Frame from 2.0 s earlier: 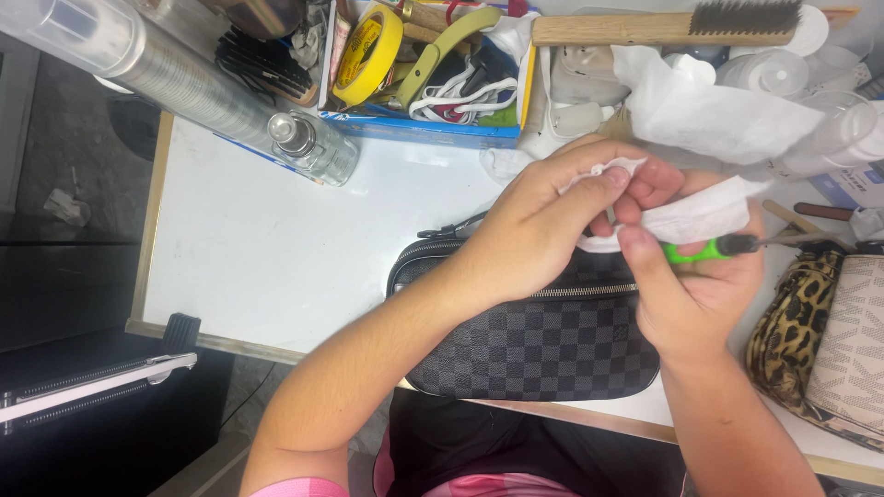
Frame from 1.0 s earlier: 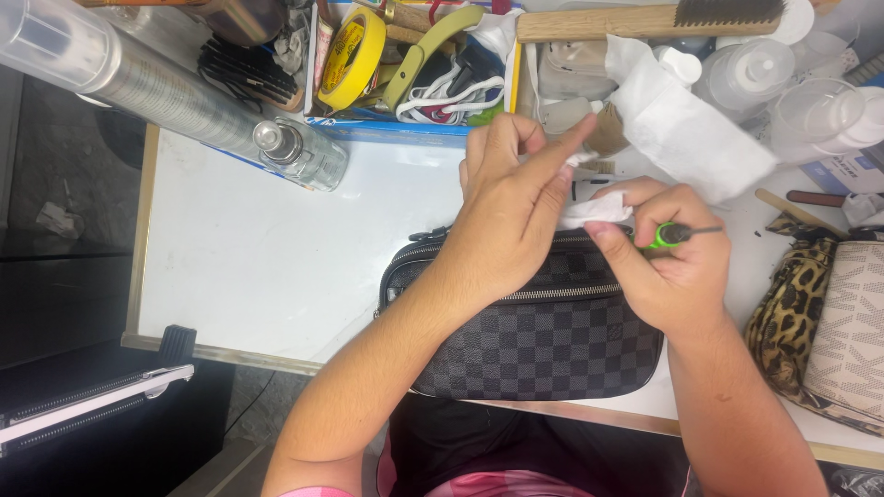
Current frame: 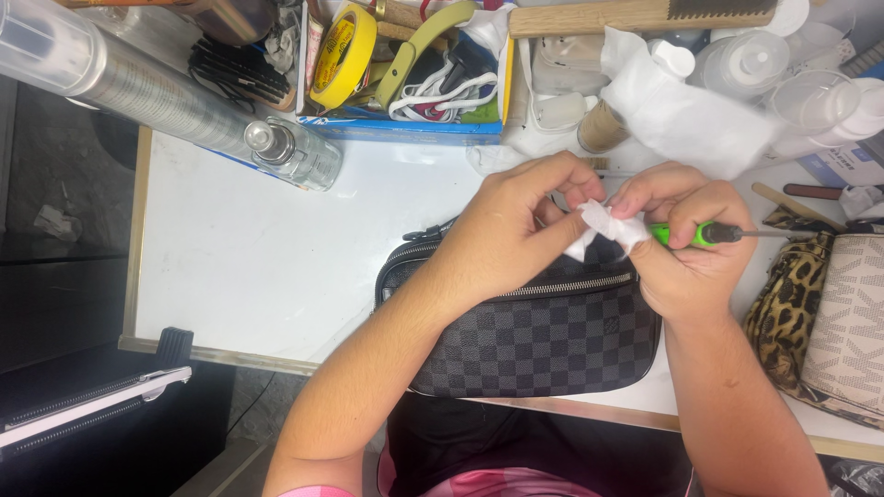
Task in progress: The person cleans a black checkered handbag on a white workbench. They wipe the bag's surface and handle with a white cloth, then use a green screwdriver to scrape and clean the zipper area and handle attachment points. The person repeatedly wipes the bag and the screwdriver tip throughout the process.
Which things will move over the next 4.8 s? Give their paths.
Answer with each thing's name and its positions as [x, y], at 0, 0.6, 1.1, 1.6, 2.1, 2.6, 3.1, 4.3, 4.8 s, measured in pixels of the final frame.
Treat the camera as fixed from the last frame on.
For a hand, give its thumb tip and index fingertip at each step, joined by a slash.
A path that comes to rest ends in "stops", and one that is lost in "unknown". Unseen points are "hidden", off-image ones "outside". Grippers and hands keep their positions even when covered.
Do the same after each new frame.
black checkered handbag: [522, 320] [522, 320] [522, 320] [522, 320] [522, 320] [522, 320] [522, 320] [513, 316] [535, 265]
green-handled screwdriver: [706, 235] [685, 251] [702, 216] [716, 208] [703, 213] [686, 224] [680, 229] [640, 260] [583, 356]
white cloth wipe: [605, 228] [596, 221] [606, 207] [620, 205] [591, 203] [577, 210] [575, 217] [553, 234] [497, 276]
left hand: [590, 223]/[599, 195] [590, 215]/[594, 185] [596, 221]/[611, 193] [597, 228]/[614, 204] [564, 245]/[582, 185] [584, 228]/[590, 188] [575, 212]/[582, 179] [473, 275]/[409, 210] [466, 323]/[392, 216]
right hand: [625, 228]/[678, 233] [603, 236]/[661, 250] [613, 220]/[669, 227] [639, 211]/[687, 219] [614, 215]/[663, 232] [599, 238]/[654, 243] [591, 246]/[649, 240] [566, 242]/[617, 267] [511, 292]/[564, 341]

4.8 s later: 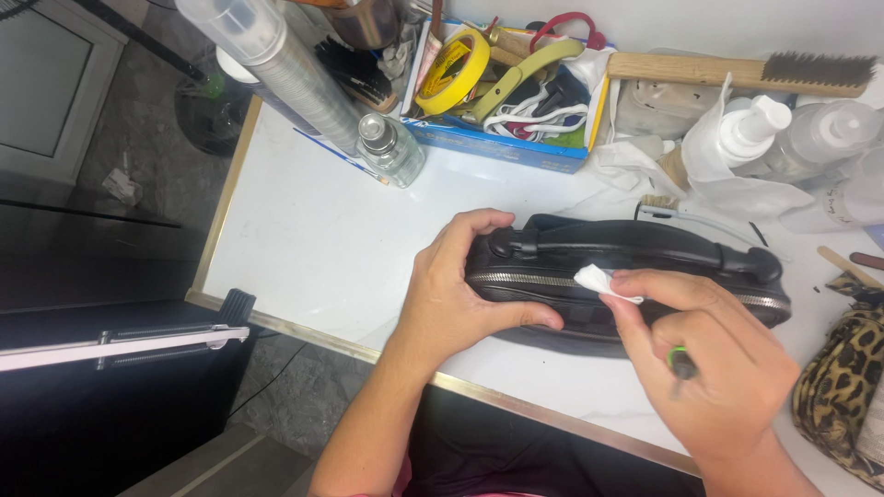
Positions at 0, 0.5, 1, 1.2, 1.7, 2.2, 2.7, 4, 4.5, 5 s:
black checkered handbag: [622, 283] [618, 279] [631, 294] [633, 292] [640, 299] stops
green-handled screwdriver: [681, 363] [641, 324] [631, 334] [634, 343] [677, 382] [654, 320] [628, 310] [633, 310] [633, 320] [622, 311]
white cloth wipe: [602, 282] [596, 258] [579, 278] [575, 278] [587, 296] [586, 295] [575, 297] [572, 296] [565, 288] [562, 286]
left hand: [555, 323]/[498, 217] [560, 302]/[493, 235] [561, 327]/[517, 254] [568, 320]/[516, 249] [566, 289]/[514, 260] [564, 291]/[516, 262] [563, 294]/[516, 263] [565, 302]/[523, 262] [555, 292]/[518, 250] [544, 289]/[520, 254]
right hand: [612, 298]/[664, 347] [595, 265]/[629, 313] [577, 285]/[613, 326] [582, 298]/[620, 337] [619, 345]/[664, 378] [684, 338]/[681, 315] [653, 314]/[649, 304] [636, 310]/[622, 300] [667, 327]/[658, 320] [645, 319]/[640, 305]

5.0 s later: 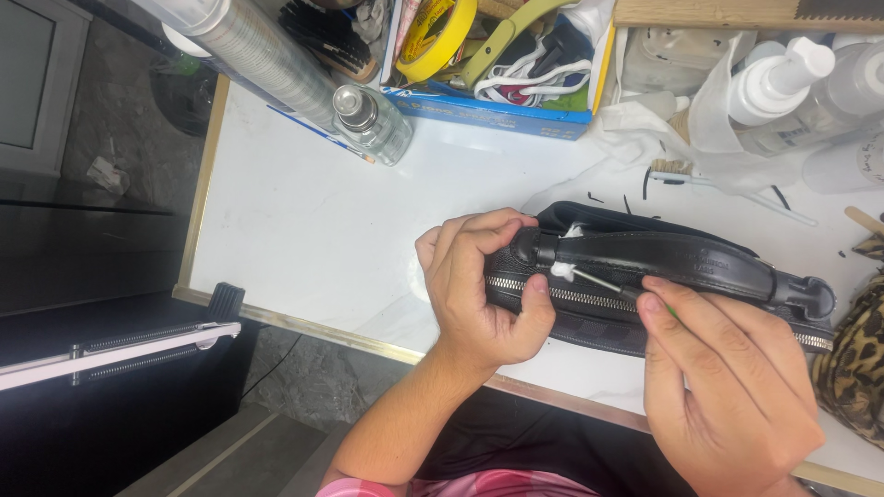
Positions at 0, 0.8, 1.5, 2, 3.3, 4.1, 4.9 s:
black checkered handbag: [655, 283] [652, 280] [652, 283] [648, 281] [652, 281] [650, 283] [633, 310]
green-handled screwdriver: [633, 295] [627, 294] [615, 286] [611, 280] [643, 300] [640, 299] [760, 392]
white cloth wipe: [564, 269] [573, 269] [570, 271] [565, 268] [571, 234] [573, 235] [579, 258]
right hand: [658, 304]/[654, 289] [652, 308]/[650, 296] [639, 295]/[637, 284] [643, 294]/[636, 289] [652, 313]/[641, 295] [650, 310]/[641, 295] [757, 391]/[778, 384]

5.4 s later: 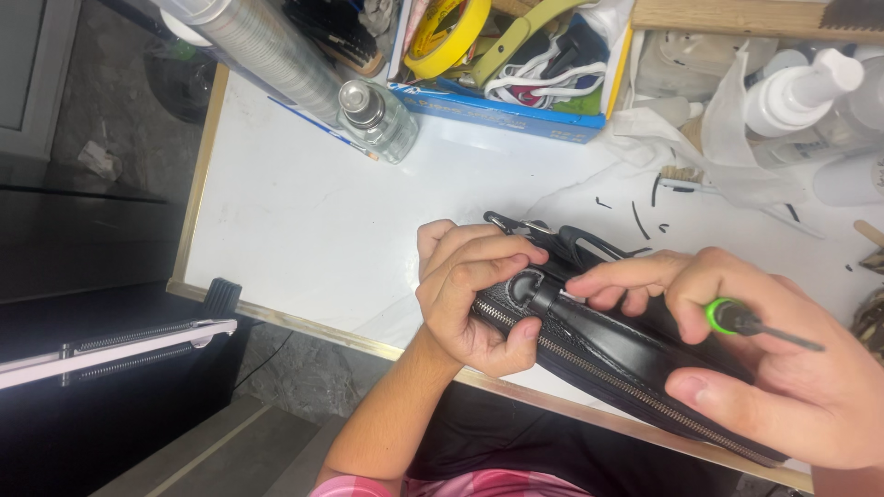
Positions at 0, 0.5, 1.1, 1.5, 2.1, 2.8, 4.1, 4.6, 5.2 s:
black checkered handbag: [628, 345] [631, 314] [628, 305] [646, 308] [589, 334] [540, 374] [627, 364] stops
green-handled screwdriver: [731, 318] [693, 260] [742, 306] [773, 312] [823, 323] [696, 281] [796, 270] [772, 266] [787, 268]
white cloth wipe: [573, 295] [582, 306] [572, 287] [569, 284] [497, 367] [484, 458] [652, 433] stops
white cloth wipe: [739, 166] [739, 166] [739, 166] [739, 166] [739, 166] [739, 166] [647, 214] [632, 234] [630, 256]
left hand: [546, 312]/[517, 263] [556, 287]/[523, 250] [537, 283]/[517, 239] [521, 278]/[516, 241] [448, 386]/[449, 325] [568, 332]/[571, 225] [651, 258]/[649, 225] [647, 265]/[636, 230] [664, 300]/[691, 254]
right hand: [678, 370]/[697, 342] [608, 334]/[672, 289] [657, 322]/[717, 275] [785, 382]/[839, 294] [730, 312]/[786, 305] [627, 227]/[685, 262] [662, 243]/[740, 267] [657, 251]/[727, 281] [677, 258]/[733, 277]

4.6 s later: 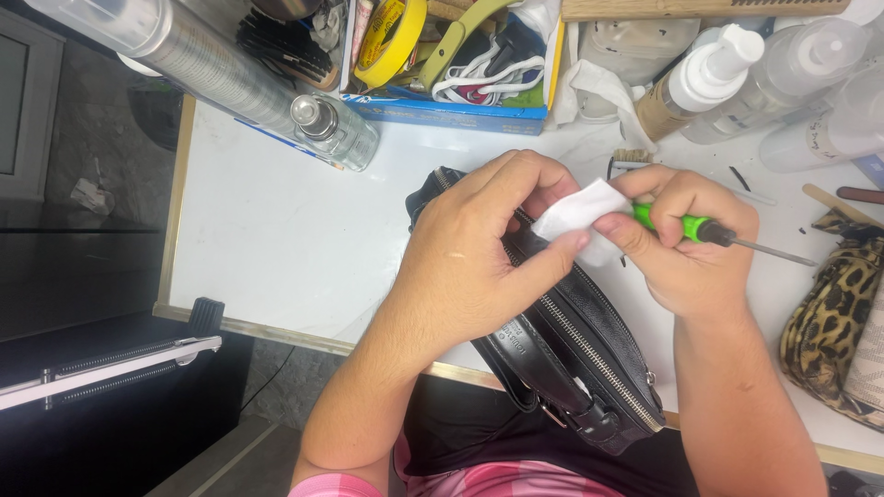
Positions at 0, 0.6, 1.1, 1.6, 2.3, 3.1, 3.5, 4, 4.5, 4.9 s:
black checkered handbag: [546, 324] [546, 324] [546, 324] [546, 324] [546, 324] [621, 245] [606, 233] [608, 224] [606, 222] [617, 222]
green-handled screwdriver: [700, 229] [712, 229] [700, 247] [702, 256] [706, 238] [804, 335] [647, 323] [624, 290] [635, 281] [617, 278]
white cloth wipe: [590, 388] [590, 388] [590, 388] [590, 388] [590, 388] [704, 244] [709, 222] [711, 197] [710, 194] [723, 204]
white cloth wipe: [583, 214] [583, 235] [586, 240] [587, 224] [600, 229] [730, 295] [611, 236] [595, 222] [589, 219] [579, 221]
left hand: [571, 236]/[558, 205] [587, 265]/[602, 220] [570, 241]/[585, 211] [585, 239]/[584, 201] [566, 277]/[563, 229] [615, 155]/[519, 172] [466, 197]/[464, 174] [500, 236]/[453, 209] [491, 225]/[476, 199] [505, 223]/[490, 193]
right hand: [600, 226]/[664, 247] [617, 231]/[669, 243] [601, 238]/[653, 252] [606, 244]/[661, 261] [611, 232]/[660, 248] [719, 283]/[764, 306] [571, 237]/[637, 294] [562, 213]/[612, 271] [552, 214]/[608, 268] [541, 216]/[596, 270]

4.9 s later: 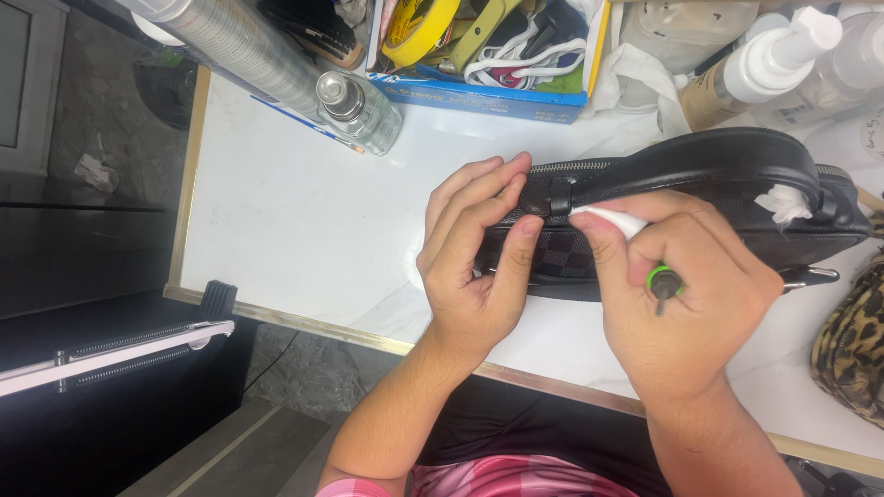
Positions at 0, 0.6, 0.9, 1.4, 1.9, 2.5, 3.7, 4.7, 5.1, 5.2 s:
black checkered handbag: [663, 221] [668, 227] [671, 227] [673, 227] [672, 230] [674, 229] [676, 238] [668, 236] [678, 239] [682, 243]
green-handled screwdriver: [664, 283] [681, 286] [704, 308] [720, 303] [682, 257] hidden [666, 245] [626, 242] [668, 267] [667, 264]
white cloth wipe: [783, 204] [783, 215] [788, 216] [788, 214] [786, 218] [785, 210] hidden hidden [812, 252] hidden
white cloth wipe: [610, 218] [601, 216] [599, 226] [610, 223] [608, 225] [609, 225] [611, 235] [600, 238] [620, 251] [620, 253]
left hand: [537, 219]/[523, 186] [568, 236]/[521, 193] [572, 228]/[523, 198] [573, 228]/[526, 201] [576, 229]/[526, 202] [552, 228]/[535, 188] [533, 239]/[533, 198] [541, 237]/[530, 195] [557, 243]/[539, 202] [558, 248]/[544, 202]
right hand: [580, 213]/[641, 273] [596, 211]/[655, 274] [624, 259]/[675, 300] [703, 315]/[726, 278] [672, 259]/[687, 229] [658, 241]/[659, 221] [701, 249]/[684, 237] [667, 249]/[647, 232] [714, 274]/[698, 250] [715, 267]/[697, 245]

